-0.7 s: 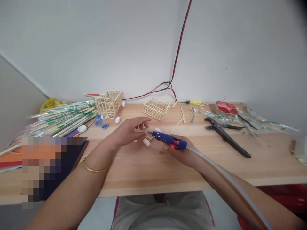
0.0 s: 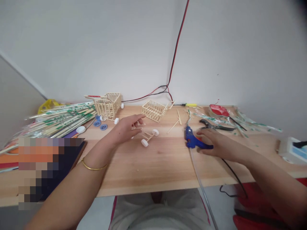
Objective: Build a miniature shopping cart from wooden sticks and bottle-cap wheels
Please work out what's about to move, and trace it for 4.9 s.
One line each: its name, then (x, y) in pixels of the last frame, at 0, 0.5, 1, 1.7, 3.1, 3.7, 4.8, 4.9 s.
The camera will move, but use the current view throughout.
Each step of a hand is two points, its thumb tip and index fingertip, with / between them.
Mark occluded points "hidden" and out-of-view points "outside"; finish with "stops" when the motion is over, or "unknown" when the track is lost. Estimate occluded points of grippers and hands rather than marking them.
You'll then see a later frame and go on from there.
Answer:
left hand: (141, 129)/(146, 117) (140, 128)/(145, 116) (140, 129)/(147, 119) (141, 131)/(149, 122) (139, 133)/(150, 126) (140, 134)/(151, 126) stops
right hand: (197, 144)/(196, 137) (148, 133)/(151, 135) (152, 132)/(154, 135) (153, 131)/(154, 134) (150, 136)/(150, 134) (148, 140)/(151, 135) stops

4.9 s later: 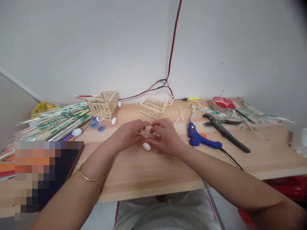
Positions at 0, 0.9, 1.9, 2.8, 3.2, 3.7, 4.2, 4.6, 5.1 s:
left hand: (140, 134)/(152, 126) (142, 135)/(152, 127) (143, 136)/(153, 127) (145, 136)/(154, 127) (137, 121)/(139, 120) (126, 111)/(125, 127) (133, 114)/(127, 124) (135, 116)/(127, 124) (134, 116)/(132, 123)
right hand: (147, 140)/(150, 135) (147, 140)/(150, 135) (147, 140)/(150, 135) (147, 141)/(150, 134) (156, 128)/(157, 128) (175, 113)/(175, 128) (178, 112)/(177, 127) (180, 111)/(179, 126) (177, 111)/(176, 124)

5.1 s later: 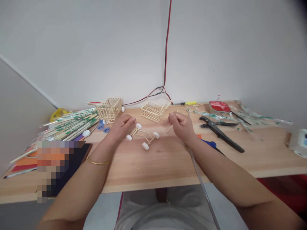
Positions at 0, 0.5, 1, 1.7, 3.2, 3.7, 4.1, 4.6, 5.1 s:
left hand: (135, 118)/(133, 125) (128, 114)/(128, 122) (125, 113)/(128, 119) (160, 143)/(162, 139) (162, 161)/(161, 164) (179, 179)/(173, 178) (178, 174)/(163, 175) (129, 115)/(129, 121) (127, 114)/(122, 123)
right hand: (170, 113)/(171, 124) (164, 119)/(163, 121) (174, 113)/(175, 121) (158, 141)/(159, 136) (174, 176)/(143, 136) (165, 126)/(158, 123) (162, 124)/(159, 125) (174, 108)/(170, 114) (172, 113)/(173, 117)

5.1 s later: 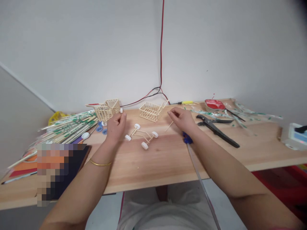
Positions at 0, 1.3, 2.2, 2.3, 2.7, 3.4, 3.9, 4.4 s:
left hand: (125, 115)/(121, 124) (138, 123)/(135, 120) (141, 126)/(138, 125) (140, 126)/(138, 124) (135, 143)/(136, 120) (131, 142)/(138, 124) (132, 141)/(138, 124) (134, 141)/(142, 128)
right hand: (169, 113)/(170, 117) (166, 123)/(165, 126) (161, 125)/(171, 128) (161, 124)/(171, 128) (159, 134)/(159, 129) (159, 138)/(156, 135) (158, 138)/(155, 134) (149, 135)/(152, 136)

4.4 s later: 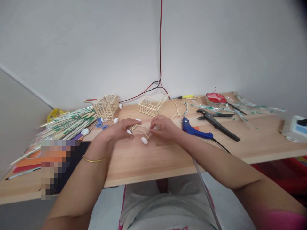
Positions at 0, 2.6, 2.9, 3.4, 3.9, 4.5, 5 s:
left hand: (134, 136)/(142, 123) (138, 131)/(142, 123) (137, 131)/(142, 125) (136, 131)/(143, 125) (137, 132)/(142, 125) (131, 135)/(136, 119) (132, 133)/(138, 120)
right hand: (149, 130)/(152, 131) (153, 130)/(153, 129) (153, 136)/(150, 132) (152, 135)/(150, 134) (153, 135)/(150, 134) (156, 136)/(151, 128) (155, 133)/(152, 126)

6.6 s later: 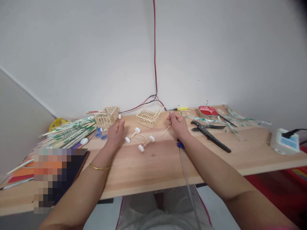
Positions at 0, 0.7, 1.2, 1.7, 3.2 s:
left hand: (122, 122)/(122, 132) (126, 124)/(127, 131) (127, 124)/(128, 128) stops
right hand: (170, 112)/(167, 121) (166, 114)/(164, 123) (161, 119)/(162, 127) stops

